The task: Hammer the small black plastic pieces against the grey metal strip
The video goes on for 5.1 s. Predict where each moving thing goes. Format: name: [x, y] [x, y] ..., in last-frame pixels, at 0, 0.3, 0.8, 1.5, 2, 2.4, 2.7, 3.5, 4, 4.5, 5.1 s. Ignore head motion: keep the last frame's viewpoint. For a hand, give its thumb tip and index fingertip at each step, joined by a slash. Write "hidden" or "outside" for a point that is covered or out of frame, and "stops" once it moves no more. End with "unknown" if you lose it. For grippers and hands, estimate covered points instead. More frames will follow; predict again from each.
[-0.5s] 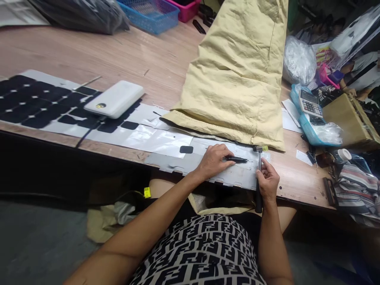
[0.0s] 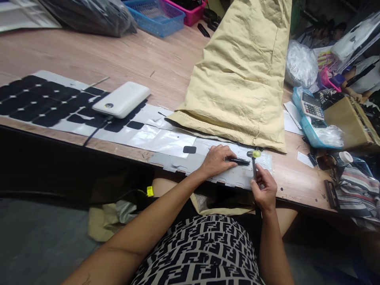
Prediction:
small hammer with yellow tip and black handle: [256, 179] [248, 180] [249, 181] [263, 176] [263, 177] [262, 177] [263, 177] [266, 176] [265, 177] [258, 179] [249, 179]
small black plastic piece: [237, 161] [237, 160] [237, 160] [240, 158] [240, 176] [231, 182] hidden hidden hidden hidden hidden
small black plastic piece: hidden hidden hidden hidden hidden hidden hidden [234, 140] [239, 155] [238, 160] [237, 158]
left hand: [236, 164]/[236, 160] [236, 163]/[235, 160] [236, 163]/[235, 160] [236, 156]/[234, 160] [238, 176]/[236, 175] [236, 188]/[237, 183] [229, 144]/[232, 142] [232, 140]/[234, 136] [237, 157]/[236, 153] [236, 162]/[237, 158] [237, 161]/[237, 159]
right hand: [254, 179]/[255, 163] [246, 184]/[245, 167] [249, 184]/[247, 168] [262, 168]/[266, 158] [261, 169]/[265, 158] [261, 170]/[264, 158] [262, 170]/[266, 158] [265, 169]/[270, 159] [265, 169]/[269, 159] [256, 179]/[259, 164] [248, 182]/[245, 166]

